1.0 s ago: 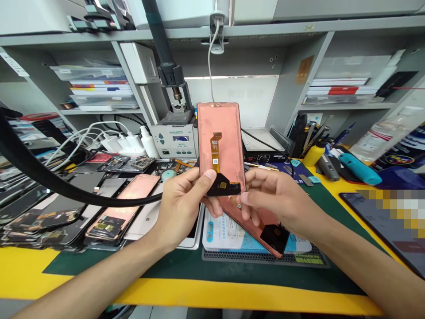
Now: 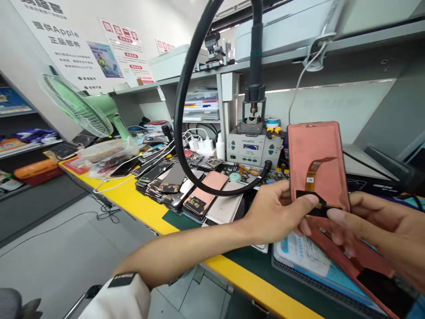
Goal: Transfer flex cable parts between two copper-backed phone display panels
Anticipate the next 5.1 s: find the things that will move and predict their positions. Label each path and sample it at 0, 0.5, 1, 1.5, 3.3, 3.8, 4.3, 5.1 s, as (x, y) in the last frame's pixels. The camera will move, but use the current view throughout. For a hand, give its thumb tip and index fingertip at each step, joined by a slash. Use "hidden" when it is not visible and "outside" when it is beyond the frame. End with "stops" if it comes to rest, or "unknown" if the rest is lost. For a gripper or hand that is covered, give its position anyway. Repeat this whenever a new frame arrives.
copper-backed display panel with flex cable: (317, 170) (316, 171) (317, 171) (317, 173) (350, 171) (362, 171) (355, 169) (346, 163)
left hand: (329, 197)/(316, 203) (323, 200)/(314, 205) (325, 198)/(311, 204) (331, 193)/(319, 204) (188, 180)/(175, 168) unknown

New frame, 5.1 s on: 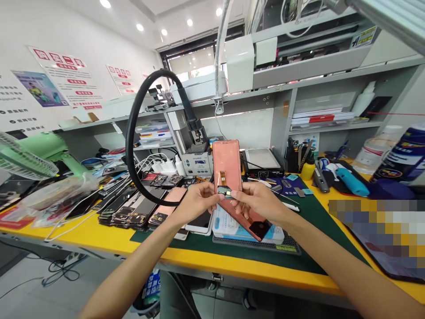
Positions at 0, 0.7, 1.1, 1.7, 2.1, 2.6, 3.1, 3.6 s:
copper-backed display panel with flex cable: (227, 169) (225, 166) (223, 166) (219, 163) (221, 164) (219, 165) (222, 167) (233, 176)
copper-backed display panel with flex cable: (246, 218) (246, 218) (246, 218) (246, 218) (246, 218) (245, 201) (244, 201) (245, 206)
left hand: (226, 198)/(219, 197) (220, 188)/(223, 197) (219, 190)/(225, 195) (218, 188)/(221, 191) (220, 190)/(223, 192) (220, 189)/(223, 191) (222, 189)/(224, 192) (228, 198)/(229, 207)
right hand: (229, 191)/(234, 201) (232, 192)/(230, 199) (233, 195)/(228, 196) (248, 195)/(240, 187) (240, 209)/(236, 201) (241, 195)/(240, 195) (240, 195)/(239, 192) (242, 194)/(242, 191)

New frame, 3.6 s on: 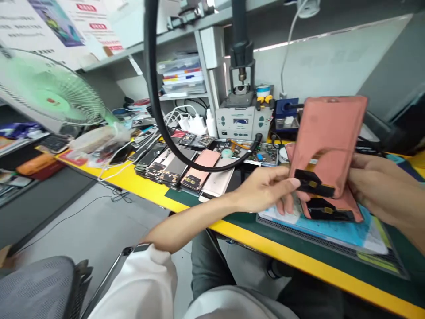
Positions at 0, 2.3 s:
copper-backed display panel with flex cable: (325, 147) (310, 147)
copper-backed display panel with flex cable: (325, 195) (307, 196)
left hand: (307, 181)/(300, 192) (302, 176)/(292, 182)
right hand: (317, 175)/(313, 170) (329, 175)/(321, 170)

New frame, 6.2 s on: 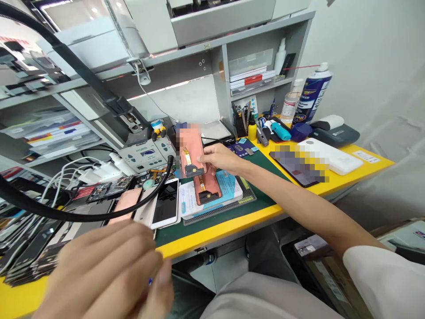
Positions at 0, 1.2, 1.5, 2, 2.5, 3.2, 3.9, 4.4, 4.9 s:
left hand: (159, 262)/(164, 270) (110, 238)/(110, 238) (123, 225)/(113, 229) (124, 221)/(111, 228) (111, 220)/(92, 221) (123, 218)/(107, 222) (126, 219)/(110, 226) (123, 218)/(106, 225) (119, 225)/(104, 229)

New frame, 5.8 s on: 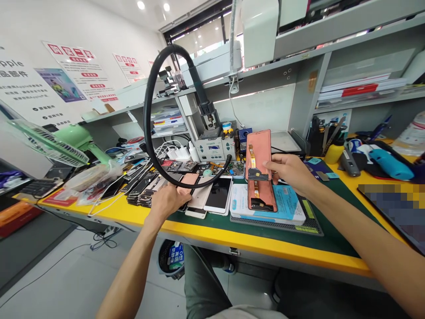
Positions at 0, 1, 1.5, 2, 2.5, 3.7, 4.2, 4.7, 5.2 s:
copper-backed display panel with flex cable: (259, 155) (257, 158) (256, 159) (256, 159) (255, 159) (243, 167) (234, 168) (237, 165) (215, 160)
left hand: (185, 193)/(175, 188) (166, 194)/(160, 193) (154, 203)/(162, 196) (160, 206)/(162, 198) (163, 205)/(160, 198) (243, 157)/(258, 156) (229, 154)/(246, 157) (236, 161)/(249, 162) (215, 159)/(223, 158)
right hand: (263, 164)/(268, 171) (260, 166)/(265, 172) (259, 168)/(264, 174) (259, 168)/(264, 174) (259, 168)/(264, 174) (249, 174)/(255, 183) (242, 183)/(248, 193) (248, 173)/(250, 183) (252, 169)/(250, 172)

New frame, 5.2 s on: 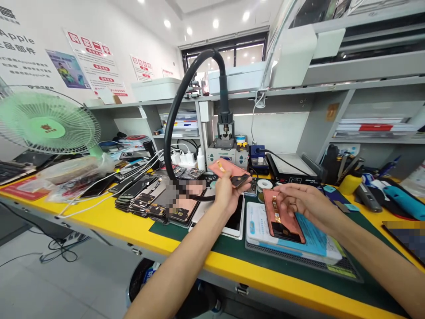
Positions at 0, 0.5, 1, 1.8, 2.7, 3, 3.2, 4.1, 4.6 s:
copper-backed display panel with flex cable: (229, 172) (215, 188) (218, 190) (214, 187) stops
copper-backed display panel with flex cable: (283, 216) (283, 216) (283, 216) (283, 216) (281, 192) (271, 178) (272, 175) (276, 170) (276, 171)
left hand: (233, 171)/(241, 171) (225, 187)/(227, 185) (228, 192)/(232, 189) (265, 201)/(263, 194) (275, 189)/(271, 189) (264, 179)/(261, 181) (261, 184)/(266, 184) (273, 189)/(269, 189) (271, 185)/(268, 188)
right hand: (279, 189)/(273, 191) (276, 192)/(273, 198) (279, 190)/(275, 194) (287, 191)/(286, 187) (288, 185)/(286, 177) (282, 193)/(288, 200) (283, 190)/(287, 197) (289, 188)/(292, 198) (288, 187)/(292, 197)

